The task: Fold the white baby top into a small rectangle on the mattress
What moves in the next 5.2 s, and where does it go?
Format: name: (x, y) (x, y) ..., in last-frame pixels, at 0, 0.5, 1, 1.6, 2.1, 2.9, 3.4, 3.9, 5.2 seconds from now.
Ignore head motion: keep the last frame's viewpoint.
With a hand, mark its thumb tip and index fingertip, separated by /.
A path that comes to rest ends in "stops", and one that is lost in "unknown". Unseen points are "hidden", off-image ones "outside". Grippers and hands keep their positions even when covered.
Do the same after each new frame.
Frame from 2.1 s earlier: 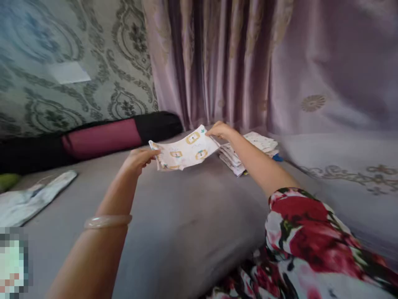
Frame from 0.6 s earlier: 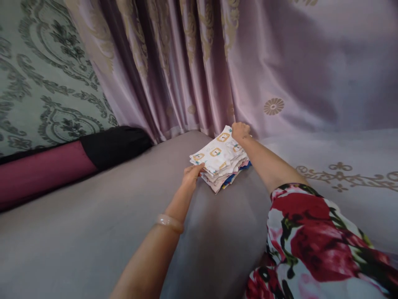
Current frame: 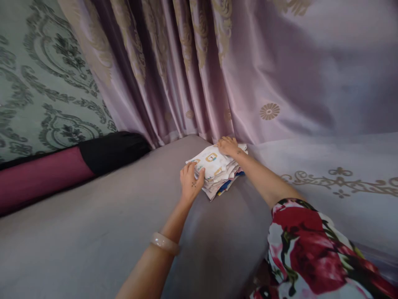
folded white cloth with yellow cartoon prints: (212, 160) (213, 160) (212, 162) (204, 163) stops
left hand: (202, 170)/(198, 163) (210, 174)/(203, 165) (210, 175)/(203, 166) (144, 203)/(137, 193) (76, 251)/(74, 245) outside outside outside outside
right hand: (219, 142)/(219, 143) (222, 145)/(222, 144) (218, 146)/(219, 143) (203, 161)/(206, 154) (180, 166)/(179, 161) (106, 225)/(110, 214) (106, 225)/(109, 214) (105, 225)/(108, 214) (105, 225)/(105, 216)

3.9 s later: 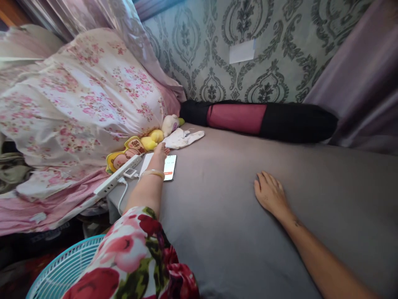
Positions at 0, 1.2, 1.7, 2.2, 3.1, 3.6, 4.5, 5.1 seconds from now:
white baby top with blue trim: (180, 139) (218, 143) (255, 164) (277, 178) (269, 183) (267, 181) (272, 175) (273, 181)
left hand: (166, 140)/(165, 141) (216, 117)/(222, 123) unknown
right hand: (257, 182)/(258, 175) (258, 182)/(257, 174) (277, 171)/(279, 159) (313, 168)/(302, 175) (284, 169)/(281, 174) (291, 168)/(287, 172) (315, 171)/(305, 171) (346, 143)/(343, 148)

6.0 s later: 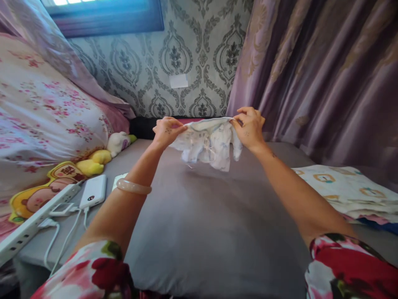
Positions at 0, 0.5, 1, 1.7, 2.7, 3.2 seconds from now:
white baby top with blue trim: (207, 144) (204, 152) (208, 143) (209, 150) (208, 150) (206, 193)
left hand: (184, 124)/(181, 125) (187, 130)/(183, 132) (192, 131)/(191, 133) (193, 129)/(191, 130) (188, 129)/(187, 129) (182, 139)/(179, 142)
right hand: (230, 119)/(231, 123) (228, 129)/(229, 134) (227, 130)/(224, 135) (229, 130)/(227, 132) (232, 129)/(229, 128) (231, 145)/(229, 147)

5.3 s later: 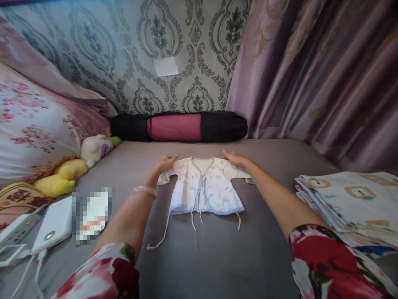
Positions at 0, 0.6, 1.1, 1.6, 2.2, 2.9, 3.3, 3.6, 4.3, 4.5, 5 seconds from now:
left hand: (179, 156)/(175, 165) (163, 171)/(157, 173) (155, 167)/(154, 166) (147, 172)/(143, 169) (174, 216)/(172, 207) (172, 207)/(171, 205) (166, 208)/(167, 203) (166, 215)/(172, 197) (189, 207)/(189, 206) (186, 204)/(188, 207) (202, 197)/(204, 199)
right hand: (222, 151)/(224, 163) (239, 165)/(246, 168) (248, 170)/(255, 170) (259, 170)/(260, 168) (245, 213)/(243, 209) (236, 207)/(238, 207) (245, 207)/(244, 205) (247, 211)/(237, 198) (215, 204)/(213, 202) (216, 198)/(217, 204) (212, 185)/(210, 187)

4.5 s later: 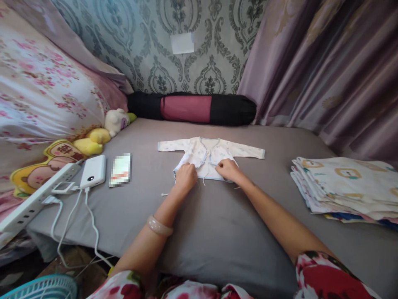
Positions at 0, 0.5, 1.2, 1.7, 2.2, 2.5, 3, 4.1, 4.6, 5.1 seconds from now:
left hand: (193, 170)/(194, 173) (207, 166)/(208, 169) (196, 172)/(200, 172) (185, 167)/(188, 164) (183, 167)/(187, 161) (182, 169)/(186, 162) (187, 172)/(194, 162) (206, 167)/(202, 170) (201, 167)/(201, 170) (201, 169)/(200, 172)
right hand: (218, 168)/(219, 173) (216, 156)/(214, 158) (205, 169)/(205, 173) (206, 144)/(205, 146) (204, 148)/(205, 147) (209, 144)/(207, 144) (200, 138)/(197, 135) (214, 149)/(210, 148) (214, 145)/(212, 142) (211, 158)/(214, 151)

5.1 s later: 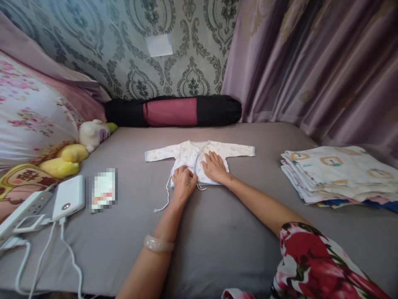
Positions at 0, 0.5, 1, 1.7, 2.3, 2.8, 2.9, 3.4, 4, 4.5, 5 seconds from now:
left hand: (194, 175)/(194, 178) (195, 176)/(193, 177) (207, 172)/(207, 164) (213, 174)/(208, 164) (212, 174)/(204, 162) (212, 172)/(204, 162) (209, 170)/(203, 161) (201, 168)/(195, 162) (201, 168)/(190, 161) (201, 169)/(189, 160) (193, 163)/(191, 156)
right hand: (203, 162)/(205, 154) (215, 191)/(213, 176) (213, 169)/(211, 172) (206, 145)/(206, 144) (211, 140)/(211, 141) (208, 142)/(208, 139) (204, 144)/(207, 139) (190, 136)/(191, 140) (183, 144)/(183, 145) (182, 141)/(181, 142) (200, 145)/(198, 141)

